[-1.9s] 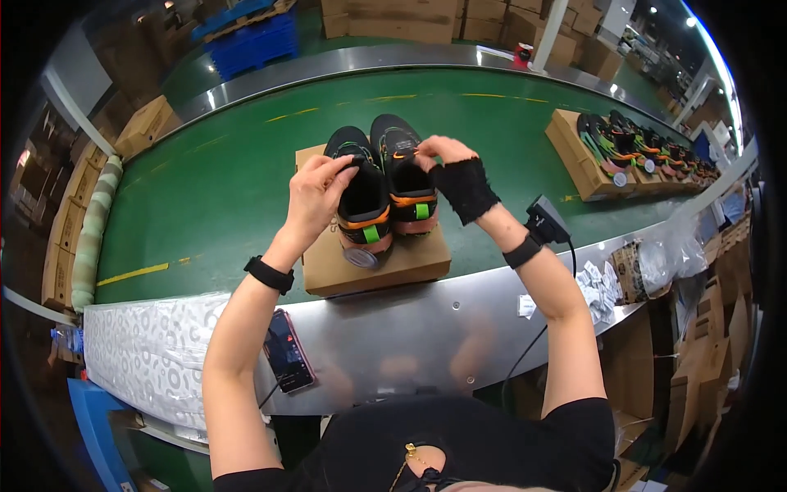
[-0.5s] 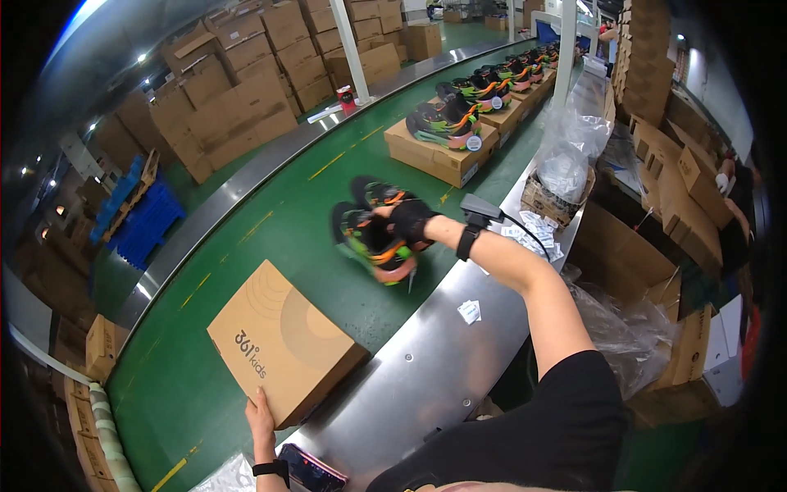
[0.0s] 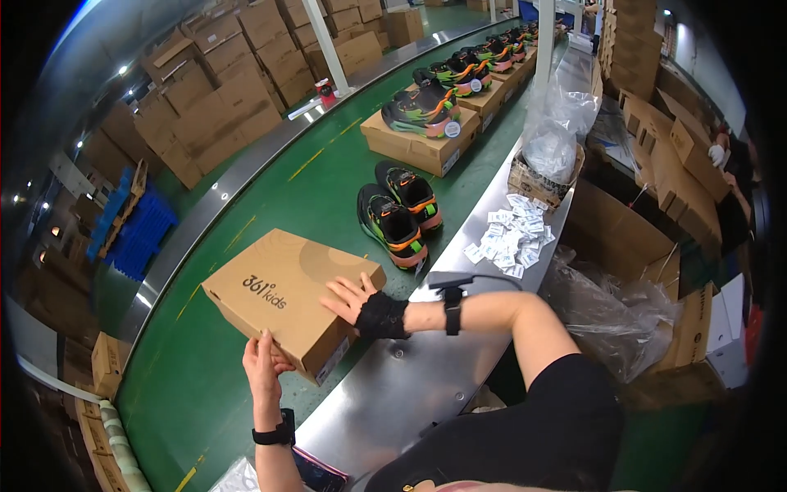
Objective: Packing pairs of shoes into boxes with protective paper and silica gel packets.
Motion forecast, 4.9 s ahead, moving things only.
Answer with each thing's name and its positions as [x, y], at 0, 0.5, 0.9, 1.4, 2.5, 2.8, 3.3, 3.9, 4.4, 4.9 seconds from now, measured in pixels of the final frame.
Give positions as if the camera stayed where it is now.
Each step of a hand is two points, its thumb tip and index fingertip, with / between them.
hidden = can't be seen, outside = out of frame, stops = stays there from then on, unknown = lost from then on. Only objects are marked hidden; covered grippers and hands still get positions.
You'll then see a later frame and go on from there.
brown 361° kids shoe box: [295, 301] [302, 306] [300, 352] stops
black, green and orange sneaker: [391, 226] [391, 226] [391, 226] [391, 226] [391, 226] [391, 226] [391, 226] [404, 304] [437, 339] [250, 321]
white patterned wrapping paper sheet: hidden hidden hidden outside [216, 453] [238, 342] [297, 281] [282, 295] [287, 303] [259, 349]
white silica gel packet: hidden hidden hidden [298, 302] [387, 391] stops
left hand: [264, 335]/[271, 336] [277, 402]/[275, 393] [292, 396]/[288, 387] outside [176, 420]/[178, 401] [255, 350]/[227, 339] [230, 406]/[223, 414] [239, 394]/[242, 391] [251, 399]/[256, 392] [236, 428]/[230, 424]
right hand: [359, 327]/[327, 300] [386, 269]/[386, 262] [464, 306]/[459, 304] [305, 296]/[295, 285] [240, 419]/[214, 380] [312, 185]/[311, 178] [427, 209]/[426, 204] [438, 300]/[435, 280] [495, 349]/[499, 340] [277, 310]/[294, 320]

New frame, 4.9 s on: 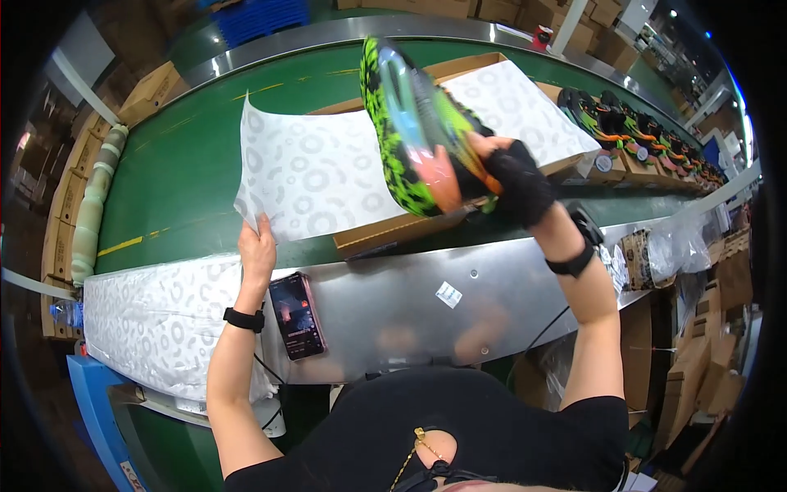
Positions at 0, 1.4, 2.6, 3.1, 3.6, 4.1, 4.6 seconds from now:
brown 361° kids shoe box: [406, 215] [406, 215] [406, 215] [389, 144] [378, 164] [376, 165] [114, 342]
black, green and orange sneaker: [424, 129] hidden hidden [325, 242] hidden hidden hidden
black, green and orange sneaker: hidden [552, 254] [312, 172] [365, 166] hidden hidden hidden
white patterned wrapping paper sheet: [369, 160] [413, 130] [413, 130] [413, 130] hidden hidden hidden
left hand: [264, 214]/[258, 206] [433, 230]/[431, 212] [264, 135]/[271, 156] [338, 142]/[326, 147] [319, 167]/[325, 182] [301, 162]/[327, 168] [123, 419]/[124, 386]
right hand: [473, 145]/[468, 167] [606, 194]/[590, 221] [450, 182]/[443, 184] [440, 198]/[443, 191] [451, 204]/[429, 186] [465, 184]/[441, 154] [466, 301]/[458, 277]

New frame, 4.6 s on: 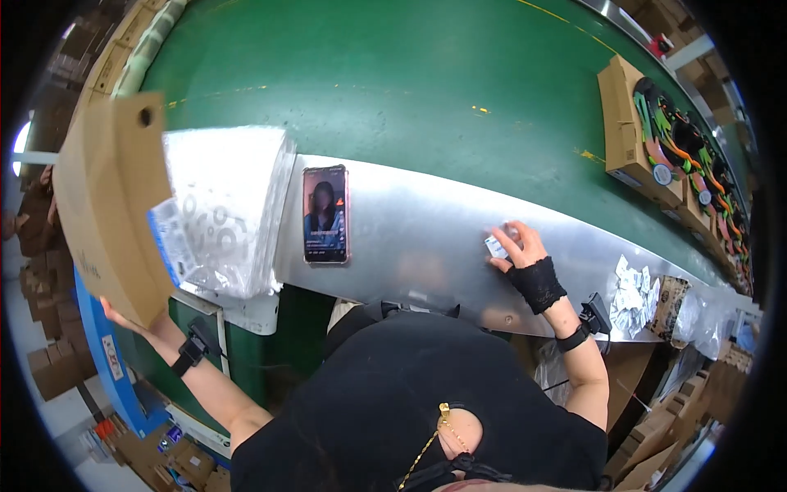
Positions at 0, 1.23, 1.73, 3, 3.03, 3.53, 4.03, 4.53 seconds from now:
white silica gel packet: [497, 246] [386, 266] [387, 266] [402, 300] [402, 297] [480, 134] [459, 165] [444, 156]
brown 361° kids shoe box: [631, 138] [629, 137] [575, 153] [533, 127] [533, 127] [526, 105] [531, 122] [522, 147]
black, green and orange sneaker: [654, 129] [647, 123] [579, 122] [477, 298] stops
black, green and orange sneaker: [678, 135] [675, 143] [623, 144] [492, 241] stops
left hand: [107, 291]/[118, 256] [381, 261]/[386, 249] [386, 261]/[391, 248] [400, 296]/[414, 280] [401, 294]/[415, 278] [476, 148]/[477, 136] [477, 172]/[470, 150] [219, 215]/[202, 204]
right hand: [498, 260]/[500, 231] [627, 156]/[624, 165] [548, 200]/[544, 199] [547, 280]/[548, 257] [552, 261]/[553, 234] [570, 190]/[590, 165] [616, 220]/[597, 216] [531, 186]/[530, 160]

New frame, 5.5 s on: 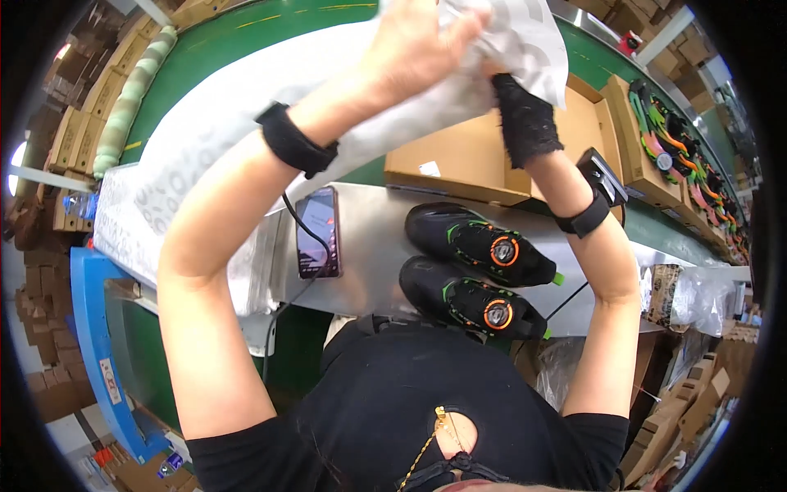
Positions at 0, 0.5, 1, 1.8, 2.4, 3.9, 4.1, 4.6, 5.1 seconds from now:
brown 361° kids shoe box: [504, 148] [504, 148] [504, 148] [504, 148] [504, 148] [504, 148] [504, 148] [465, 102] [461, 79]
black, green and orange sneaker: [473, 301] [473, 301] [473, 301] [473, 301] [456, 278] hidden hidden hidden hidden
black, green and orange sneaker: [480, 244] [480, 244] [480, 244] [480, 244] [480, 244] [486, 226] [473, 206] [393, 77] [447, 105]
white patterned wrapping paper sheet: [357, 98] [516, 111] [538, 140] [527, 119] [510, 119] [479, 96] stops
left hand: [457, 29]/outside [382, 117]/[350, 89] [381, 111]/[389, 125] [345, 128]/[345, 130] [346, 134]/[349, 127] [460, 254]/[471, 194] [445, 243]/[448, 183] [374, 48]/[398, 62] [382, 76]/[394, 97]
right hand: [487, 67]/[503, 38] [662, 170]/[665, 183] [592, 301]/[631, 268] [600, 183]/[595, 149] [500, 314]/[520, 307] [549, 249]/[525, 237] [557, 234]/[529, 216] [513, 174]/[499, 172] [508, 164]/[526, 126]

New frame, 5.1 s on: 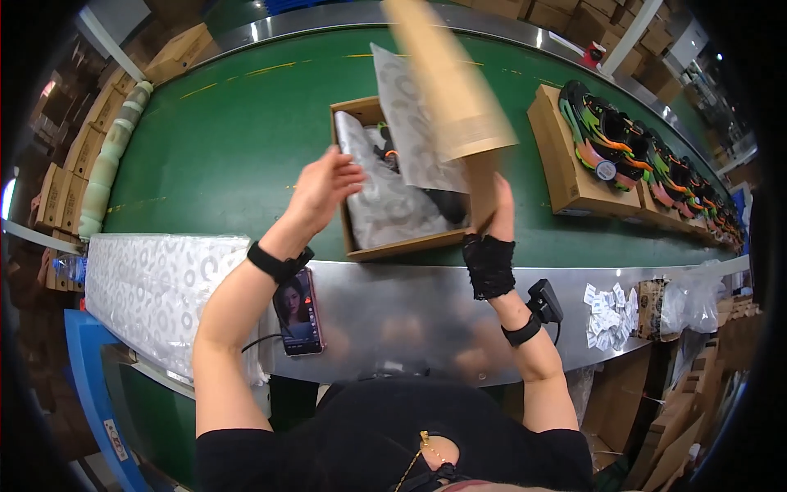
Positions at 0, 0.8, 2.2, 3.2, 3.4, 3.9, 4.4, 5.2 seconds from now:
brown 361° kids shoe box: [418, 166] [403, 183] [142, 428] hidden hidden hidden hidden hidden
brown 361° kids shoe box: [575, 170] [575, 170] [521, 191] [488, 218] [488, 218] [488, 218] [488, 218] [515, 177]
black, green and orange sneaker: [596, 135] [596, 135] [536, 149] [479, 153] [473, 155] [467, 148] [434, 353] [447, 353]
black, green and orange sneaker: [626, 138] [626, 138] [576, 155] [529, 161] [528, 166] [514, 155] [466, 290] [473, 303]
left hand: [344, 152]/[359, 168] [322, 161]/[351, 168] [343, 351]/[315, 321] [494, 122]/[481, 117] [486, 143]/[475, 130] [270, 202]/[280, 194] [269, 210]/[279, 204] [464, 149]/[462, 164]
right hand: [478, 226]/[492, 187] [482, 203]/[467, 170] [531, 235]/[533, 238] [556, 133]/[562, 137] [555, 151]/[562, 147] [509, 153]/[508, 129] [514, 343]/[491, 332] [506, 235]/[534, 187]

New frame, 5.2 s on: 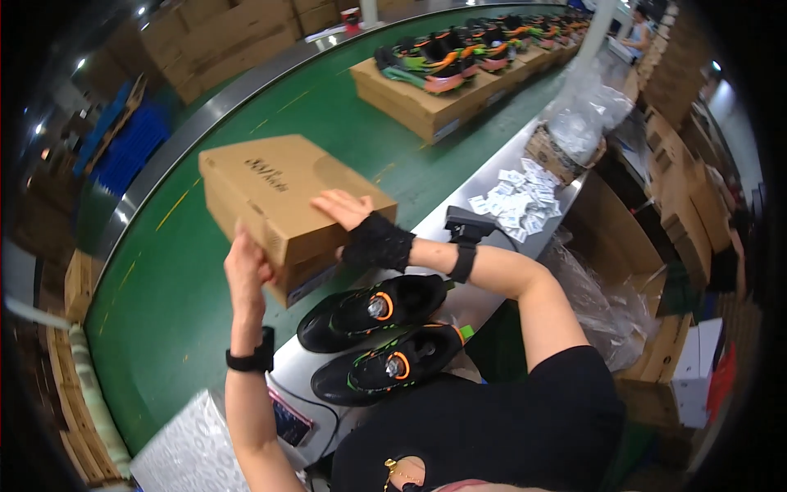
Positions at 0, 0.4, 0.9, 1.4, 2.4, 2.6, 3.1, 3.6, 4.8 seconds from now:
brown 361° kids shoe box: [295, 209] [300, 228] [275, 244] stops
black, green and orange sneaker: [387, 365] [387, 365] [387, 365] [387, 365] [387, 365] [387, 365] [387, 365] [387, 365] [372, 363]
white silica gel packet: hidden hidden [453, 223] [237, 361] [237, 361] [237, 361] [237, 361] hidden hidden
white patterned wrapping paper sheet: hidden hidden [207, 470] [207, 470] [209, 468] [210, 470] [128, 458] [198, 338] [252, 252]
left hand: [243, 231]/[261, 235] [241, 325]/[246, 320] [193, 439]/[193, 432] [231, 460]/[213, 469] [209, 475]/[213, 473] [210, 487]/[213, 484] [118, 436]/[114, 417] [183, 267]/[159, 246] [191, 348]/[200, 345]
right hand: [340, 248]/[320, 198] [411, 187]/[419, 175] [475, 193]/[478, 195] [352, 212]/[345, 193] [473, 233]/[473, 225] [479, 240]/[477, 231] [310, 322]/[267, 279] [270, 176]/[269, 166] [409, 377]/[412, 355]

